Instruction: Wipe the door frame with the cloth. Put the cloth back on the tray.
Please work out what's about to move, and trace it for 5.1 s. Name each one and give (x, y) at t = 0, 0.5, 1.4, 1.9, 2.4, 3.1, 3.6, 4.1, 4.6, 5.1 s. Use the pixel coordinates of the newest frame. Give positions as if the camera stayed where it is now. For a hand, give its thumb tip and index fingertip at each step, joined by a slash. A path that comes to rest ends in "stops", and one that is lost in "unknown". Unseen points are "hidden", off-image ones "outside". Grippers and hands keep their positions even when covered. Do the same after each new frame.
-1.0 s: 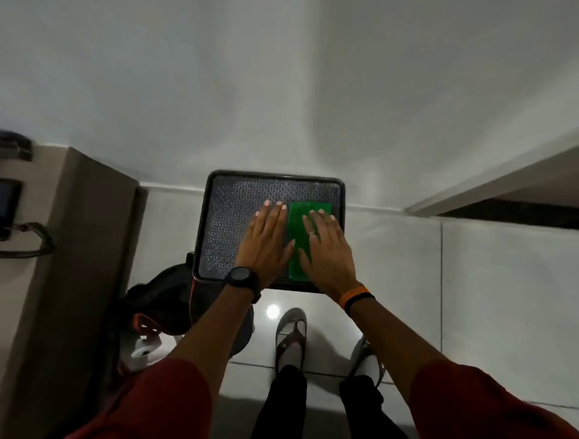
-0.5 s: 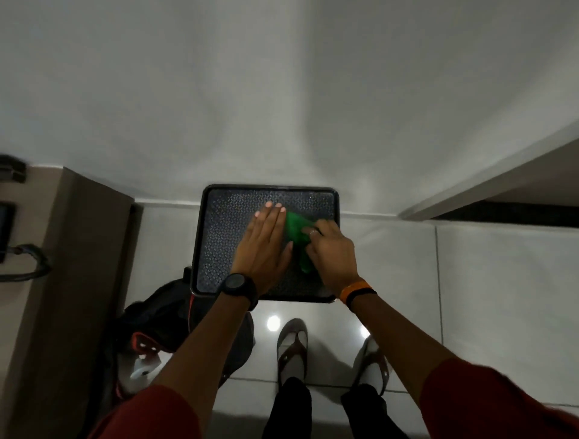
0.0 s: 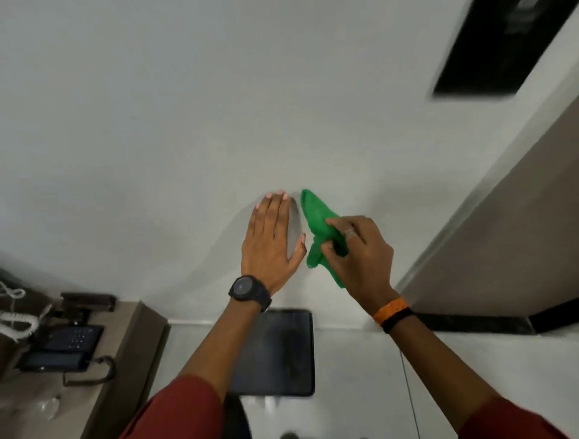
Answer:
green cloth: (326, 237) outside hidden hidden hidden outside outside outside outside (385, 276)
left hand: (302, 232)/(284, 195) outside unknown

